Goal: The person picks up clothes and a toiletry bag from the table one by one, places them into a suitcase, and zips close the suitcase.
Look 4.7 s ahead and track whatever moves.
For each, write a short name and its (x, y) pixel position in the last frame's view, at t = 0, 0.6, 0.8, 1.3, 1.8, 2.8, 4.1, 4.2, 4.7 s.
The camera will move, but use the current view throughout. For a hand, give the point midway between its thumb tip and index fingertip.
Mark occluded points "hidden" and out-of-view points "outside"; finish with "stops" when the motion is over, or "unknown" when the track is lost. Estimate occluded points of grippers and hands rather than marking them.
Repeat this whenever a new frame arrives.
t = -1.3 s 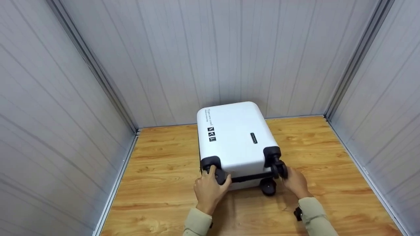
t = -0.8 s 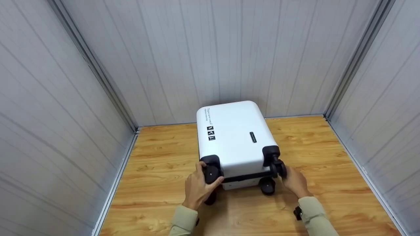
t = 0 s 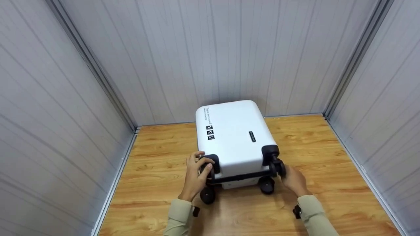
left hand: (211, 162) (208, 154) (208, 153) (213, 151) (223, 158) stops

